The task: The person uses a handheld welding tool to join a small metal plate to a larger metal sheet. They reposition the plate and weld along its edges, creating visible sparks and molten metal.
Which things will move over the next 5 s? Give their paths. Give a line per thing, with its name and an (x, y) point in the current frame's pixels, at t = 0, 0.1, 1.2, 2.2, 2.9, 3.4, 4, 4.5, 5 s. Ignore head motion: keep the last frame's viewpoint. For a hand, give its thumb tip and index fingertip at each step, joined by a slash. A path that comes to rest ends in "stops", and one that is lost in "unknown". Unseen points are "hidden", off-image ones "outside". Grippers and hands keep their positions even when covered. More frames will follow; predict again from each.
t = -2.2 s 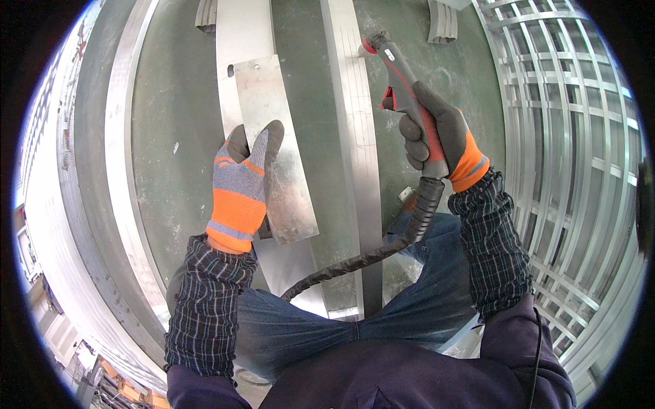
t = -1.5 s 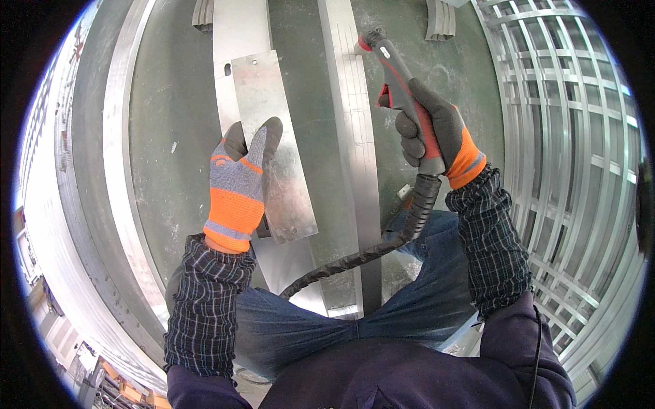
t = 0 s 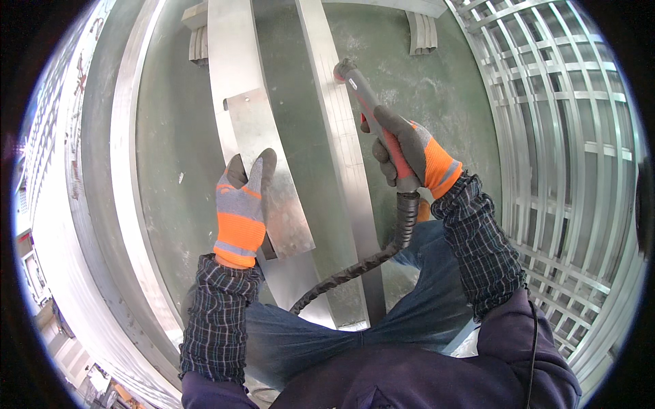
small rectangular metal plate: (272, 172) (275, 171) (314, 130) (323, 127) stops
gray and red welding torch: (379, 123) (381, 123) (405, 104) (398, 122) (396, 123) (389, 121) (385, 120) stops
left hand: (261, 160)/(262, 159) (262, 159)/(263, 158) (311, 114)/(297, 95) (318, 110)/(308, 110) (318, 114)/(305, 110) (320, 113)/(303, 108) (324, 110)/(308, 108) stops
right hand: (380, 111)/(368, 131) (383, 111)/(370, 131) (415, 96)/(387, 113) (407, 113)/(382, 131) (406, 108)/(380, 126) (396, 109)/(375, 127) (391, 104)/(370, 122) (388, 106)/(371, 125) (385, 110)/(367, 129)

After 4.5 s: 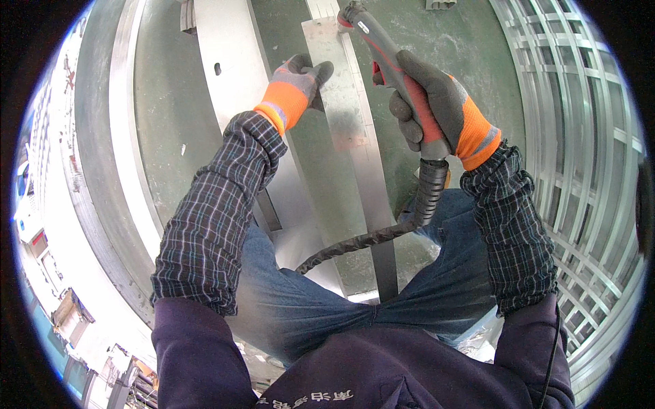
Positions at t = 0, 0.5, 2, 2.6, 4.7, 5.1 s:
gray and red welding torch: (400, 74) (397, 74) (396, 75) (393, 78) (400, 117) (403, 123)
right hand: (406, 57)/(386, 80) (402, 61)/(381, 84) (398, 62)/(378, 86) (398, 63)/(375, 87) (408, 108)/(388, 128) (410, 112)/(388, 132)

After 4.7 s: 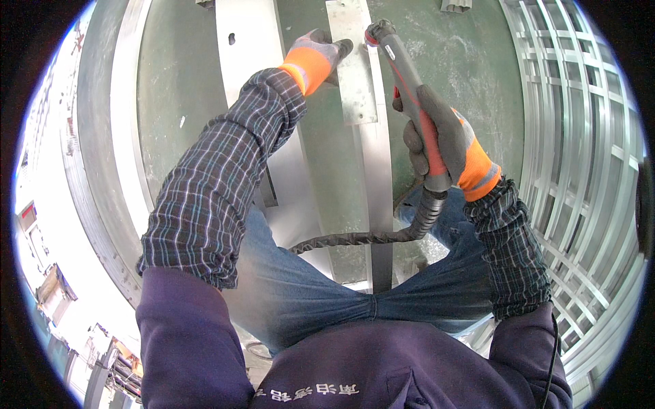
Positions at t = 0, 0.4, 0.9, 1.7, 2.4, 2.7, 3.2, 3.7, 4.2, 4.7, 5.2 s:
small rectangular metal plate: (354, 60) (355, 59) (354, 58) (355, 59) (356, 58) (355, 59) (356, 58) (353, 58) (354, 57) (350, 62) (333, 58)
gray and red welding torch: (414, 99) (417, 105) (417, 114) (418, 130) (420, 141) (421, 146) (422, 156) (418, 162) (416, 168) (453, 109) (458, 51)
left hand: (348, 43)/(334, 45) (349, 42)/(333, 43) (351, 43)/(336, 39) (349, 41)/(338, 41) (351, 43)/(330, 36) (350, 43)/(331, 38) (350, 40)/(333, 39) (345, 39)/(328, 38) (348, 39)/(332, 37) (343, 43)/(327, 38) (332, 39)/(315, 39)
right hand: (424, 91)/(400, 109) (426, 94)/(400, 113) (427, 106)/(400, 123) (433, 125)/(402, 140) (436, 136)/(403, 150) (434, 141)/(404, 155) (438, 152)/(407, 164) (434, 160)/(404, 172) (432, 171)/(403, 175) (475, 110)/(431, 119) (477, 48)/(438, 60)

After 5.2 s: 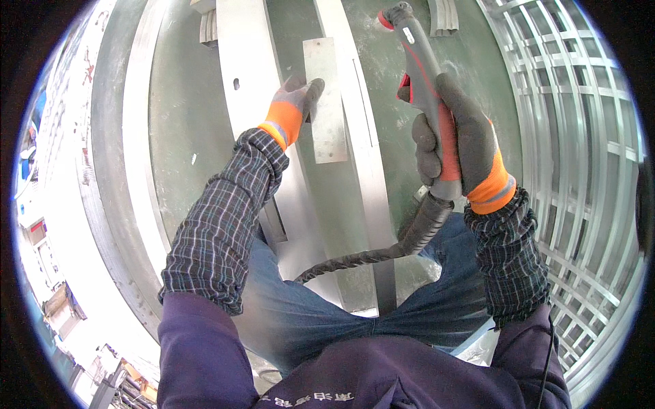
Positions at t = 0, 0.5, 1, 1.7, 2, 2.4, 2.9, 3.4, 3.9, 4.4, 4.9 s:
small rectangular metal plate: (325, 100) (274, 143) (285, 207) stops
gray and red welding torch: (427, 90) (356, 134) (269, 120) (283, 156) stops
orange and gray work glove: hidden hidden hidden (317, 166) (329, 206) (260, 96) (285, 130) (300, 130) (313, 117) (322, 126) (311, 123)
left hand: (322, 82)/(309, 81) (272, 123)/(263, 120) (178, 127)/(175, 121) (268, 109)/(279, 107) (229, 76)/(261, 94) (213, 70)/(233, 76) (245, 86)/(258, 94) (268, 76)/(269, 88) (281, 78)/(273, 71) (282, 68)/(287, 81) (270, 68)/(274, 79)
right hand: (445, 83)/(412, 100) (348, 162)/(356, 144) (274, 135)/(275, 132) (258, 161)/(242, 109) (318, 229)/(297, 190) (459, 301)/(467, 278) (444, 323)/(444, 324) (455, 322)/(446, 313) (453, 323)/(450, 310) (439, 328)/(436, 316) (463, 334)/(459, 333)

